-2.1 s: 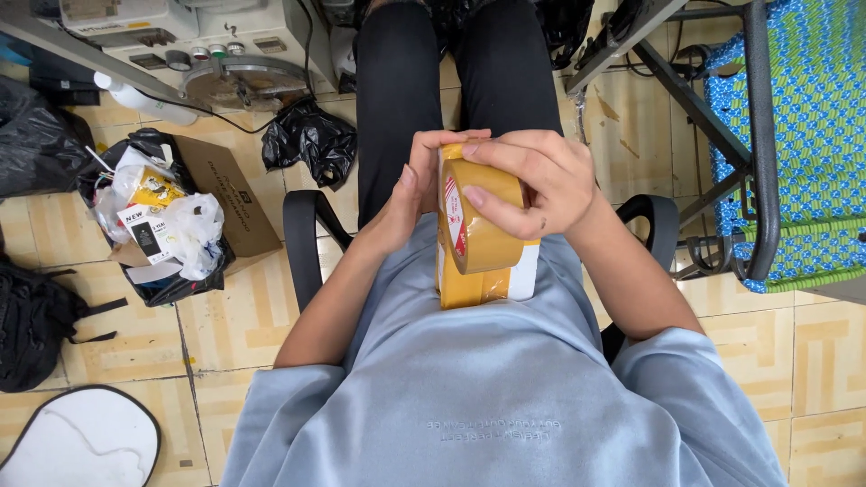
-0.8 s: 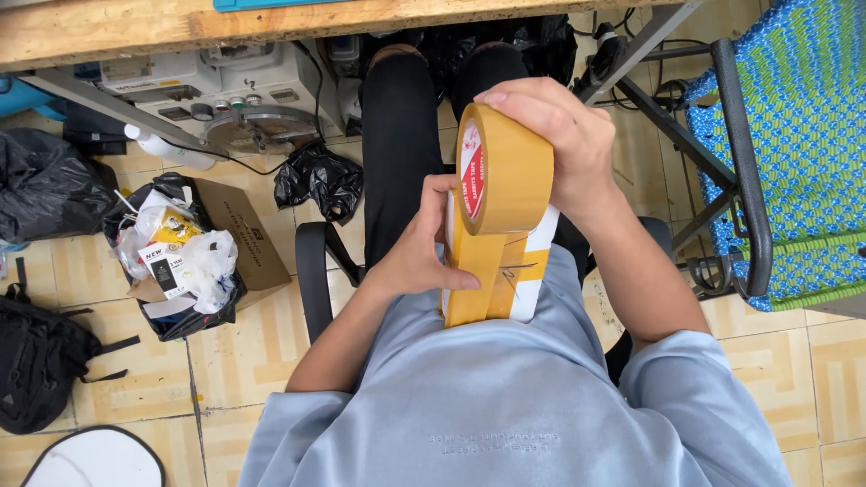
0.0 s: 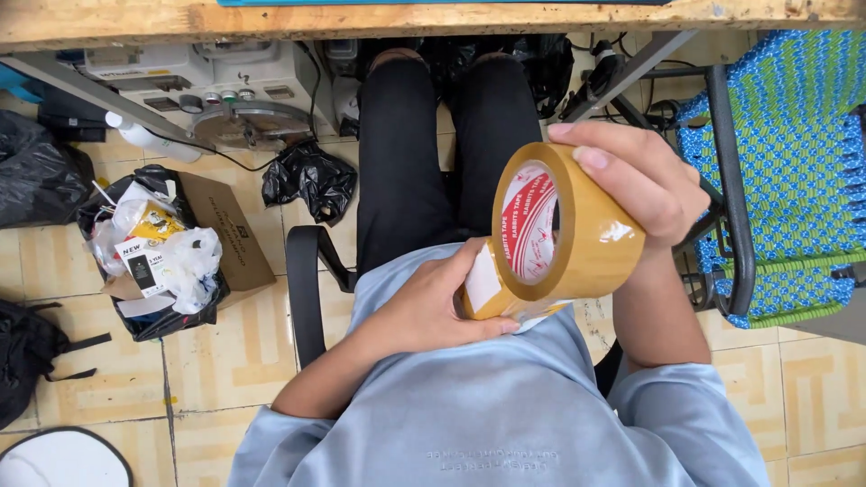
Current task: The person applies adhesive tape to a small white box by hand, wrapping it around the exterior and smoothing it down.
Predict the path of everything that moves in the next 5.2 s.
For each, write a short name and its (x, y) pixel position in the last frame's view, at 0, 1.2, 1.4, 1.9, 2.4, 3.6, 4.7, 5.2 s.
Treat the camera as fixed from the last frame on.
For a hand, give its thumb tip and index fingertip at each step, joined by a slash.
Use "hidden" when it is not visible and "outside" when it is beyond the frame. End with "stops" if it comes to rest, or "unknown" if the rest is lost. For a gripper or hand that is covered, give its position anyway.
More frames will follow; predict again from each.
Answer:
small white box wrapped in tan tape: (511, 287) (469, 250) (468, 248) (469, 247) (479, 259) (488, 285) (502, 291) (508, 295)
roll of tan packing tape: (566, 222) (473, 347) (471, 348) (478, 332) (483, 349) (536, 273) (567, 224) (572, 184)
left hand: (512, 329)/(508, 238) (461, 218)/(432, 202) (449, 220)/(423, 200) (456, 251)/(432, 178) (462, 272)/(439, 189) (483, 349)/(468, 205) (500, 324)/(473, 214) (501, 325)/(480, 235)
right hand: (582, 174)/(586, 154) (473, 302)/(458, 306) (472, 310)/(455, 306) (493, 301)/(459, 292) (474, 311)/(452, 299) (536, 261)/(516, 268) (554, 187)/(578, 146) (573, 131)/(586, 109)

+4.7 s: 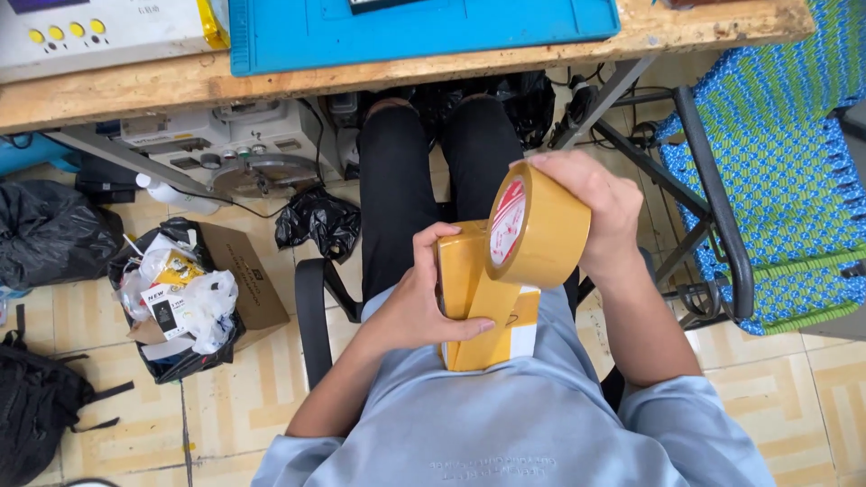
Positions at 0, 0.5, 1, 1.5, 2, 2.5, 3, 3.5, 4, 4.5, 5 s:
small white box wrapped in tan tape: (489, 295) (494, 297) (496, 292) (467, 242) (451, 256) (455, 265) (455, 270) (461, 281) (455, 280) (462, 286) (467, 287)
roll of tan packing tape: (536, 226) (535, 190) (538, 206) (512, 306) (459, 347) (486, 341) (499, 339) (512, 296) (510, 338) (547, 265) (547, 235)
left hand: (489, 327)/(457, 227) (491, 327)/(464, 245) (481, 332)/(443, 221) (419, 256)/(404, 216) (444, 251)/(424, 225) (453, 293)/(403, 216) (457, 313)/(399, 228) (466, 320)/(411, 229) (449, 313)/(385, 207) (454, 316)/(425, 209) (456, 318)/(432, 210)
right hand: (521, 195)/(535, 157) (531, 146)/(535, 126) (520, 233)/(501, 206) (506, 276)/(491, 242) (453, 319)/(439, 294) (481, 307)/(456, 290) (484, 309)/(463, 294) (492, 261)/(474, 250) (495, 297)/(475, 281) (523, 227)/(530, 192) (519, 193)/(511, 176)

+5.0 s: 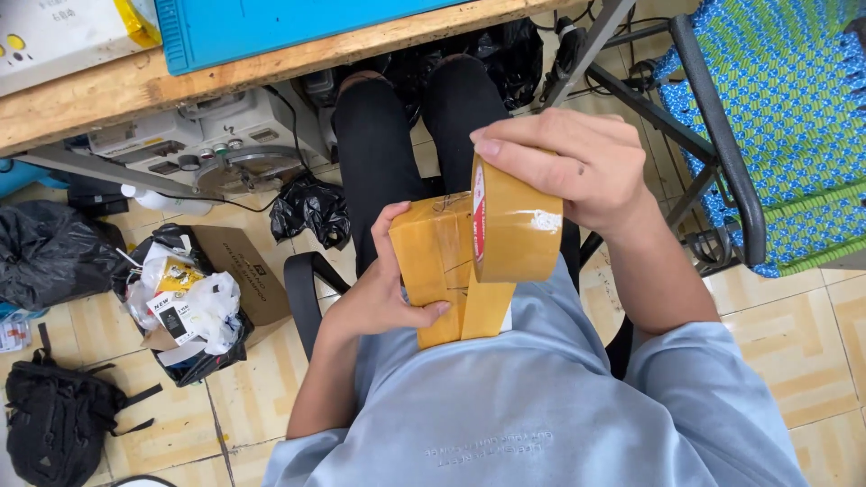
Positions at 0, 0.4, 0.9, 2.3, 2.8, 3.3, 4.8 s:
small white box wrapped in tan tape: (453, 271) (460, 279) (461, 278) (438, 256) (437, 258) (441, 262) (454, 272)
roll of tan packing tape: (517, 216) (515, 181) (508, 162) (478, 325) (468, 277) (477, 249) (495, 230)
left hand: (445, 303)/(407, 194) (451, 315)/(415, 220) (449, 319)/(414, 229) (435, 236)/(422, 220) (441, 248)/(415, 208) (447, 261)/(400, 193) (461, 283)/(412, 192)
right hand: (482, 174)/(471, 156) (494, 116)/(480, 114) (490, 114)/(482, 86) (464, 291)/(448, 281) (455, 240)/(437, 231) (456, 210)/(441, 203) (484, 195)/(480, 172)

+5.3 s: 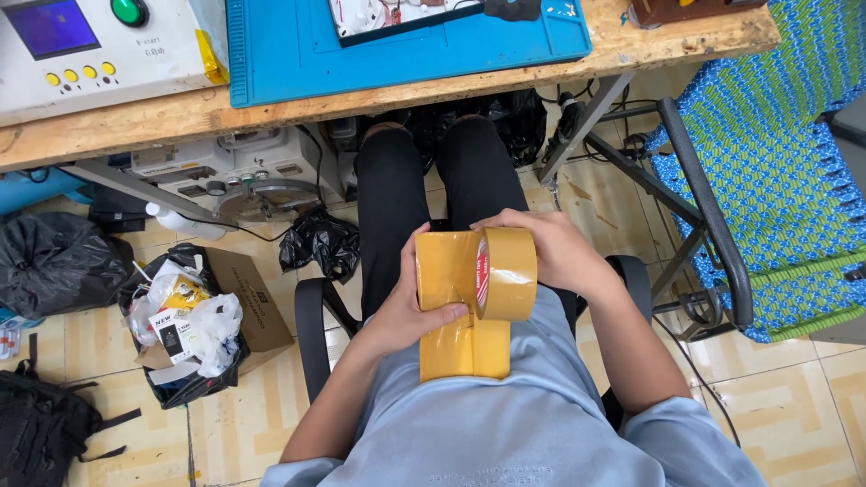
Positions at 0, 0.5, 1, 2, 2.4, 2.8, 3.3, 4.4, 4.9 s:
small white box wrapped in tan tape: (463, 306) (461, 307) (458, 306) (462, 303) (464, 305) (465, 305) (466, 304) (444, 293) (448, 298)
roll of tan packing tape: (506, 275) (505, 250) (505, 259) (507, 208) (508, 204) (509, 196) (513, 192) (473, 365) (483, 368)
left hand: (469, 316)/(429, 227) (468, 319)/(429, 228) (464, 320)/(424, 228) (461, 313)/(426, 227) (464, 314)/(428, 229) (465, 317)/(431, 229) (462, 319)/(422, 221) (453, 271)/(417, 249) (450, 297)/(402, 240)
right hand: (491, 263)/(479, 232) (487, 241)/(487, 203) (484, 260)/(474, 226) (486, 185)/(492, 167) (491, 179)/(495, 163) (495, 175)/(496, 155) (490, 203)/(488, 168) (473, 327)/(445, 315) (487, 360)/(455, 318)

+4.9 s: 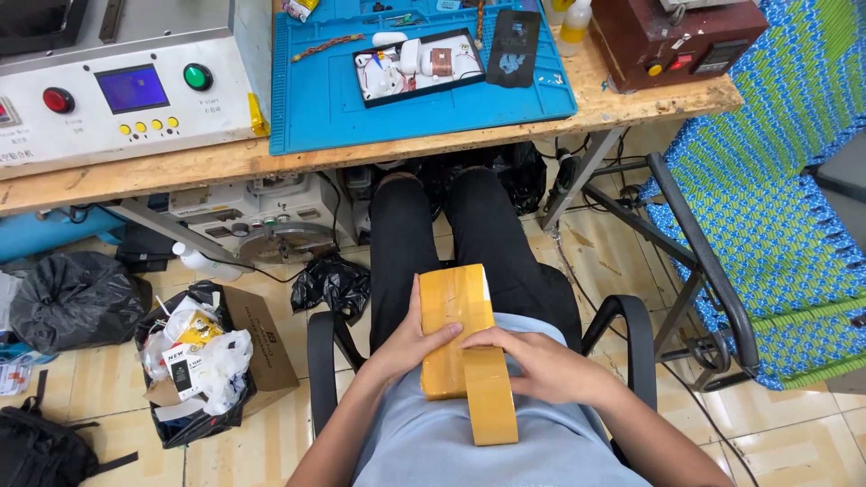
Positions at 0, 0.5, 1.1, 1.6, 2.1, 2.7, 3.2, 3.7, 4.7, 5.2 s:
small white box wrapped in tan tape: (456, 329) (462, 328) (465, 327) (467, 323) (466, 323) (463, 327) (471, 334) stops
roll of tan packing tape: (490, 395) (492, 401) (496, 401) (500, 385) (482, 371) (492, 333) (506, 288) (507, 262) (504, 243) (509, 236)
left hand: (458, 326)/(413, 274) (466, 340)/(415, 260) (473, 344)/(418, 257) (477, 336)/(432, 259) (471, 330)/(442, 281) (469, 333)/(434, 273) (473, 337)/(433, 270) (484, 350)/(438, 265) (474, 341)/(431, 263) (475, 344)/(433, 264)
right hand: (493, 388)/(463, 345) (490, 373)/(464, 351) (492, 372)/(462, 353) (489, 355)/(464, 337) (489, 329)/(455, 324) (495, 298)/(477, 281) (508, 254)/(488, 240) (518, 238)/(501, 212) (501, 214)/(488, 202) (502, 207)/(494, 194)

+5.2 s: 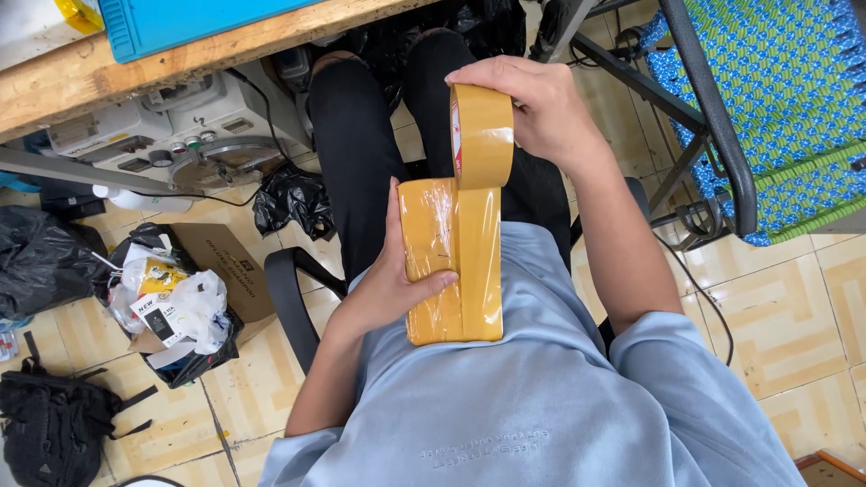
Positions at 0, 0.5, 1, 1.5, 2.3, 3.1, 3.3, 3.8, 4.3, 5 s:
small white box wrapped in tan tape: (452, 261) (454, 260) (451, 260) (426, 217) (405, 211) (421, 243) (424, 243) (427, 246) (428, 247) (431, 253)
roll of tan packing tape: (482, 137) (486, 126) (481, 123) (505, 212) (453, 318) (470, 332) (475, 331) (477, 317) (474, 283) (470, 248)
left hand: (452, 276)/(391, 183) (455, 277)/(392, 183) (446, 276)/(385, 187) (424, 245)/(372, 168) (398, 197)/(387, 167) (420, 248)/(370, 171) (424, 248)/(374, 170) (425, 252)/(380, 171) (431, 256)/(385, 171) (434, 260)/(390, 174)
right hand: (469, 95)/(455, 78) (474, 83)/(461, 70) (467, 114)/(469, 82) (477, 187)/(446, 189) (452, 275)/(421, 275) (470, 298)/(434, 284) (468, 294)/(433, 294) (464, 291)/(434, 289) (458, 249)/(433, 243) (455, 204)/(434, 199)

